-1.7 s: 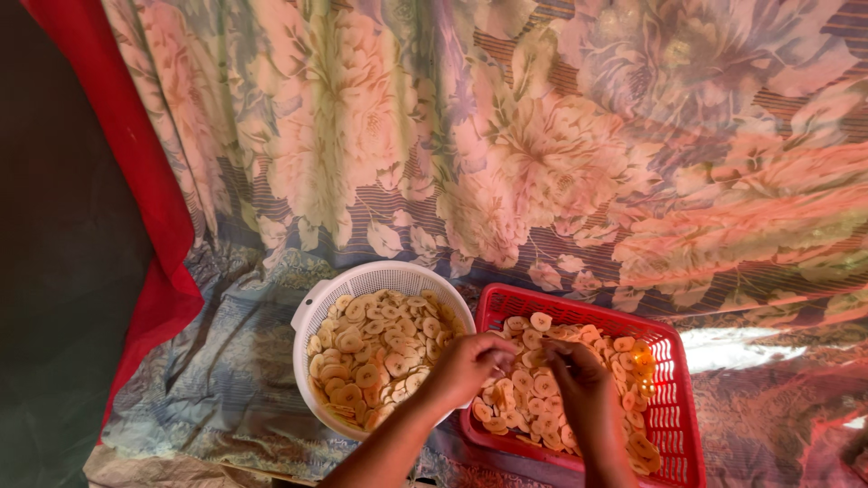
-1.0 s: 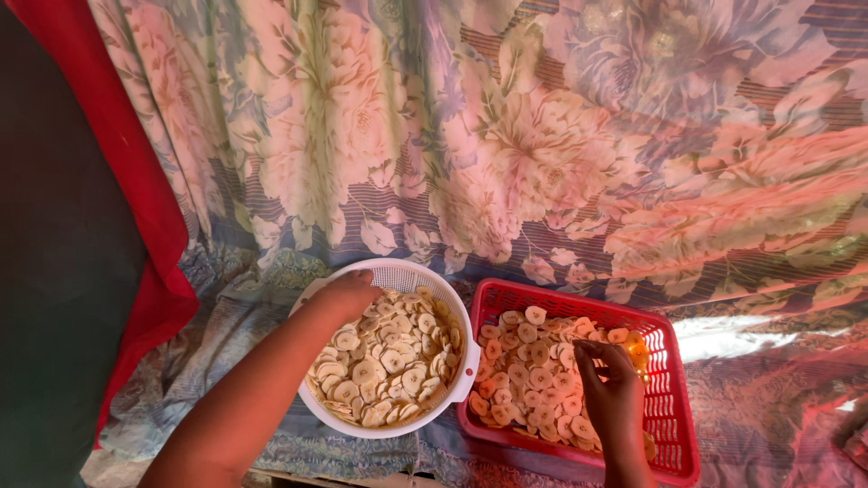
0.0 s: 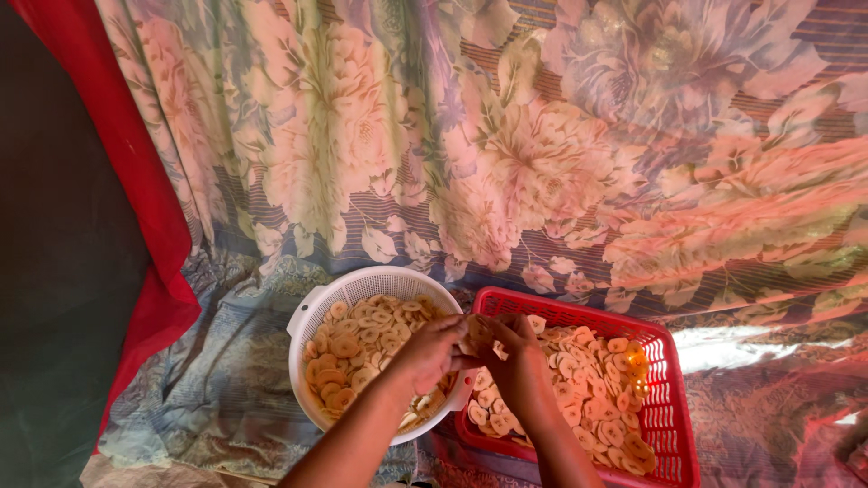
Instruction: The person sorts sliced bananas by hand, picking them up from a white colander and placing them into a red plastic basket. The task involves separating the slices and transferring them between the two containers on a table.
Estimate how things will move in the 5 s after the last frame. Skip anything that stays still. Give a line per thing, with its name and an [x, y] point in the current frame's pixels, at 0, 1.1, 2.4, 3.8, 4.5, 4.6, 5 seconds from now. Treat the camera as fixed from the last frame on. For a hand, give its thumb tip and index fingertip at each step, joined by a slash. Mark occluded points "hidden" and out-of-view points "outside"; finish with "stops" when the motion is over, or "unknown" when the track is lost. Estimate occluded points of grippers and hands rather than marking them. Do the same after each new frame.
handful of banana slices: [476, 332] [512, 351] [497, 349] [502, 362] [493, 344] stops
left hand: [464, 323]/[482, 325] [518, 366]/[525, 354] [486, 365]/[504, 334] [491, 359]/[501, 347] [486, 347]/[494, 336] [483, 344]/[491, 334] [478, 341]/[485, 333]
right hand: [479, 349]/[482, 317] [529, 346]/[528, 338] [545, 353]/[546, 348] [509, 366]/[517, 351] [500, 364]/[501, 341] [499, 365]/[496, 341] [549, 339]/[545, 336]

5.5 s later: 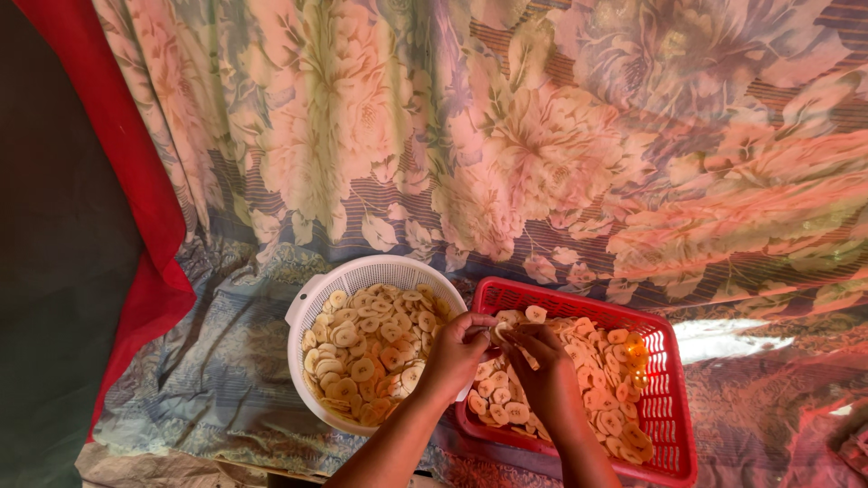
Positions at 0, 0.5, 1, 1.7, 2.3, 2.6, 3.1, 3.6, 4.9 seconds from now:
handful of banana slices: hidden hidden hidden hidden [371, 300] [370, 309] [367, 289] [460, 325] [486, 324]
left hand: [487, 334]/[497, 325] [489, 338]/[497, 328] [490, 337]/[494, 327] [384, 299]/[371, 293] [386, 305]/[352, 305] [380, 333]/[372, 301] [371, 297]/[375, 274] [466, 337]/[465, 308] [494, 315]/[497, 306]
right hand: [506, 348]/[508, 330] [514, 366]/[519, 339] [574, 332]/[579, 327] [617, 337]/[606, 337] [615, 343]/[605, 342] [591, 338]/[582, 339] [523, 329]/[515, 329] [477, 312]/[473, 301] [569, 333]/[574, 328]

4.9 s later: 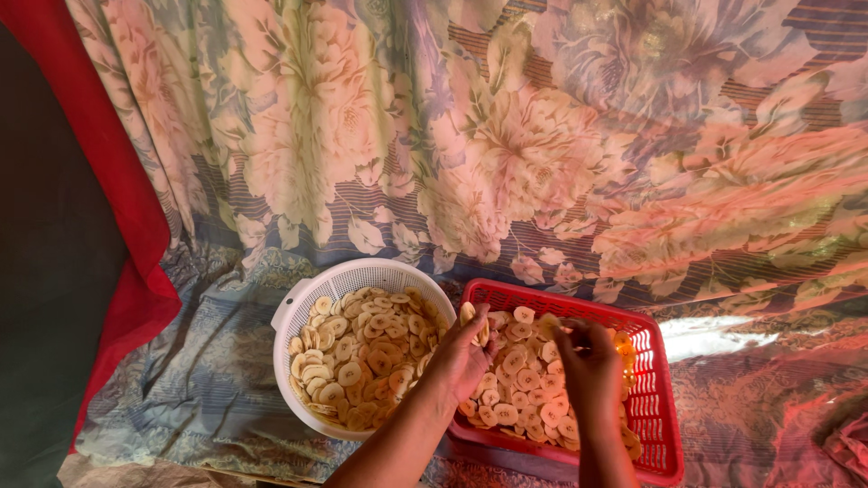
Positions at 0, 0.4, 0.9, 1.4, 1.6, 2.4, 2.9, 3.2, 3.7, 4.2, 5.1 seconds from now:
handful of banana slices: [475, 324] [485, 323] [482, 324] [485, 326] [484, 326] [489, 332] [494, 336] [490, 334] [491, 330] [488, 323] [506, 314]
left hand: [482, 314]/[485, 306] [485, 311]/[502, 316] [492, 321]/[506, 317] [492, 324]/[503, 318] [500, 330]/[510, 325] [508, 341]/[514, 337] [507, 339]/[512, 330] [509, 338]/[514, 332] [513, 341]/[512, 332] [500, 343]/[496, 306] [498, 324]/[504, 297]
right hand: [556, 331]/[561, 326] [498, 347]/[503, 324] [512, 350]/[511, 330] [526, 354]/[528, 334] [507, 353]/[511, 333] [520, 358]/[530, 333] [565, 362]/[564, 333] [533, 359]/[534, 347] [544, 357]/[547, 343] [591, 338]/[594, 332] [511, 318]/[504, 307]

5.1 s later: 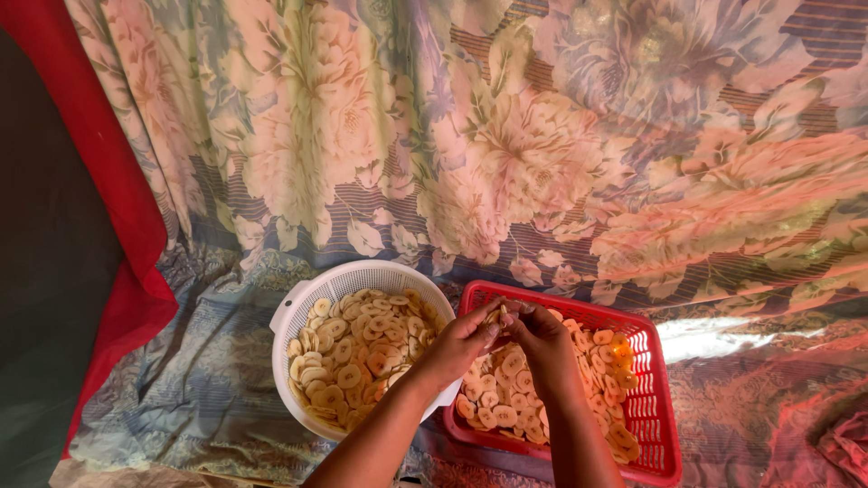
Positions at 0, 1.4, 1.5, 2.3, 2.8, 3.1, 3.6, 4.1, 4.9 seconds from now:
handful of banana slices: [505, 316] [503, 325] [509, 331] [498, 335] [496, 334] [520, 330] [502, 334] [506, 346] [505, 338]
left hand: [497, 326]/[502, 299] [499, 322]/[507, 328] [506, 328]/[511, 327] [492, 330]/[512, 318] [487, 324]/[501, 310] [518, 348]/[523, 309] [494, 326]/[504, 309] [500, 328]/[511, 332] [490, 332]/[499, 321]
right hand: [509, 319]/[503, 309] [604, 324]/[601, 324] [602, 328]/[606, 323] [499, 354]/[505, 332] [580, 334]/[580, 324] [527, 334]/[526, 328] [543, 336]/[538, 324] [533, 346]/[531, 333] [550, 339]/[545, 333]

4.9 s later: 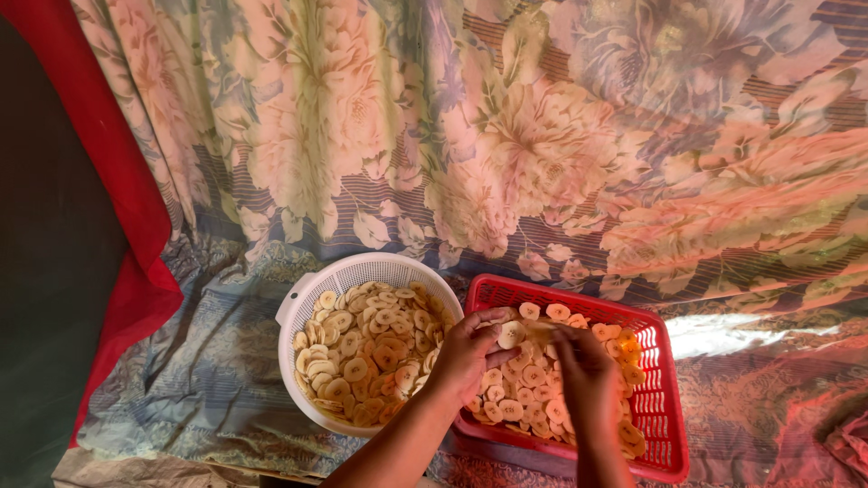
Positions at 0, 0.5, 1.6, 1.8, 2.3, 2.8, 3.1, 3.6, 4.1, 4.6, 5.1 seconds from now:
handful of banana slices: [511, 333] [528, 342] hidden hidden hidden hidden hidden hidden hidden hidden hidden
handful of banana slices: hidden hidden [395, 316] [378, 300] [451, 325] [476, 332] [480, 331] [495, 321] [497, 317] [497, 313] [493, 308]
left hand: [497, 327]/[506, 316] [513, 330]/[511, 324] [402, 332]/[398, 302] [384, 297]/[383, 284] [455, 317]/[463, 303] [476, 322]/[483, 314] [474, 314]/[481, 307] [485, 314]/[488, 302] [485, 309]/[485, 295] [486, 304]/[490, 294] [480, 300]/[481, 288]
right hand: [558, 335]/[553, 329] [542, 341]/[538, 329] [584, 334]/[576, 330] [562, 331]/[555, 328] [468, 328]/[468, 302] [493, 342]/[493, 319] [551, 310]/[542, 310] [496, 349]/[502, 332] [513, 343]/[522, 324] [547, 334]/[551, 328] [524, 346]/[531, 325]

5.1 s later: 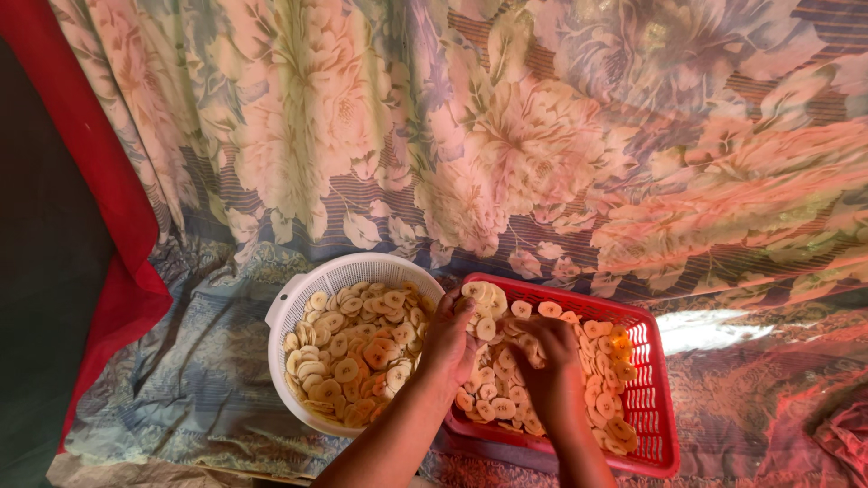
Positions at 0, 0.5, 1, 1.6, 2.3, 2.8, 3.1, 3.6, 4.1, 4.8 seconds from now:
handful of banana slices: [484, 308] [485, 314] [494, 329] [495, 335] [501, 325] [505, 331] [499, 332] [499, 338] [505, 342] [498, 334]
left hand: [471, 300]/[472, 288] [469, 306]/[478, 296] [496, 342]/[504, 310] [487, 343]/[500, 308] [494, 346]/[503, 305] [501, 334]/[505, 306] [505, 350]/[510, 315] [505, 356]/[514, 325] [511, 353]/[515, 334] [506, 344]/[512, 322]
right hand: [514, 345]/[520, 324] [544, 330]/[547, 319] [506, 336]/[506, 315] [551, 320]/[556, 310] [504, 350]/[504, 329] [560, 327]/[558, 311] [521, 349]/[516, 326] [523, 357]/[519, 335] [516, 361]/[515, 333] [521, 344]/[524, 317]

